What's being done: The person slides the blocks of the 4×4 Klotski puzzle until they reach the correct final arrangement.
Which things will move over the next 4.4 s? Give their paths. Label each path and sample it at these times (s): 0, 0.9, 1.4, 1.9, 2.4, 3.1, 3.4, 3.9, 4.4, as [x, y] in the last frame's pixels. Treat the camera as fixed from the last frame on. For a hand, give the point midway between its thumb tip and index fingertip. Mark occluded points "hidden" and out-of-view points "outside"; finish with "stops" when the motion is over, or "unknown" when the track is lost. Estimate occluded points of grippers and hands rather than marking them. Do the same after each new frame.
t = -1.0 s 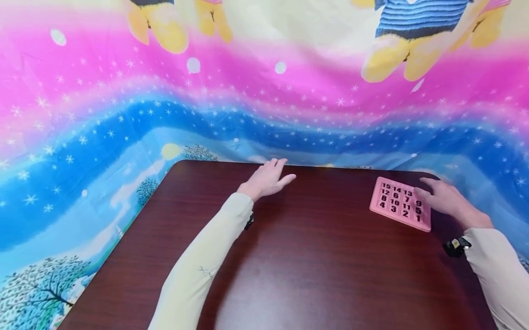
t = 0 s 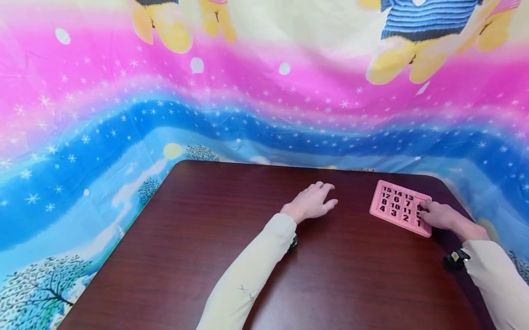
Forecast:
pink sliding number puzzle: [402, 207] [380, 215] [367, 224] [352, 229] [331, 234] [305, 245] stops
left hand: [339, 195] [362, 221] [355, 222] [339, 227] [315, 235] [289, 247] stops
right hand: [425, 208] [401, 216] [385, 222] [369, 226] [349, 232] [327, 246] [323, 247] [326, 257] [324, 257]

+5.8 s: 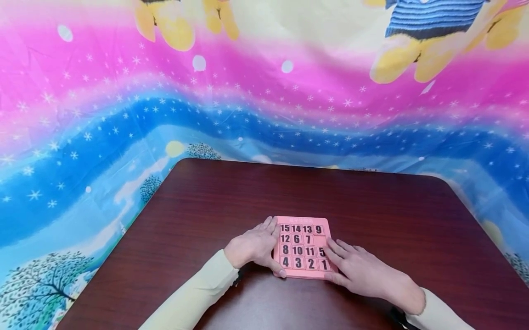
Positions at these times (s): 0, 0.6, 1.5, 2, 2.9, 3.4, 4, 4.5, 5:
right hand: [327, 263] [325, 274] [323, 265] [322, 258] [327, 283] [328, 285] [329, 279] [327, 275] [315, 286]

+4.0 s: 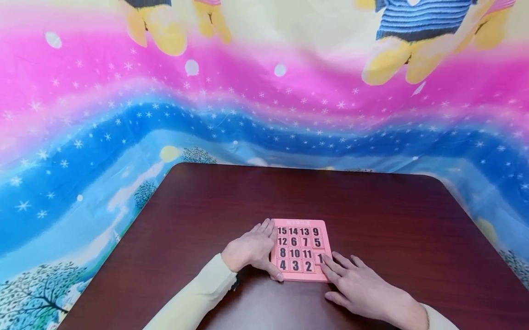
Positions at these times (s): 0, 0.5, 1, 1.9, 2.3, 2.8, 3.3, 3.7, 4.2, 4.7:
right hand: [327, 282] [324, 277] [313, 289] [319, 288] [326, 289] [315, 287] [298, 286] [299, 286] [311, 286] [310, 284]

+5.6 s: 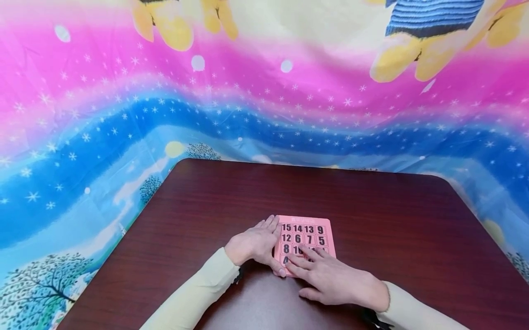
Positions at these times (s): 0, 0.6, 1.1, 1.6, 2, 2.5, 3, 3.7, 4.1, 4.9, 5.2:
right hand: [295, 281] [305, 281] [305, 274] [292, 264] [292, 265] [293, 272] [294, 283] [295, 254] [294, 253] [293, 265] [294, 269]

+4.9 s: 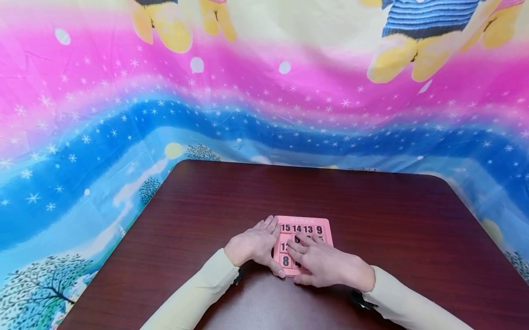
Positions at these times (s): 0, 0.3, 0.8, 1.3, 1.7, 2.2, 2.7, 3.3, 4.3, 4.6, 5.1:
right hand: [292, 265] [293, 269] [293, 246] [292, 241] [290, 244] [292, 253] [303, 243] [302, 243] [298, 241] [310, 243] [314, 244]

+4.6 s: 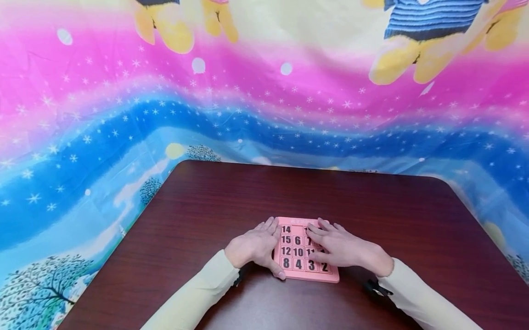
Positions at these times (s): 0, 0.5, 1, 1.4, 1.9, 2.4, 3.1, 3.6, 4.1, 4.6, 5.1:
right hand: [310, 245] [314, 246] [312, 247] [304, 245] [300, 245] [323, 244] [327, 246] [318, 246] [319, 249] [327, 258] [327, 257]

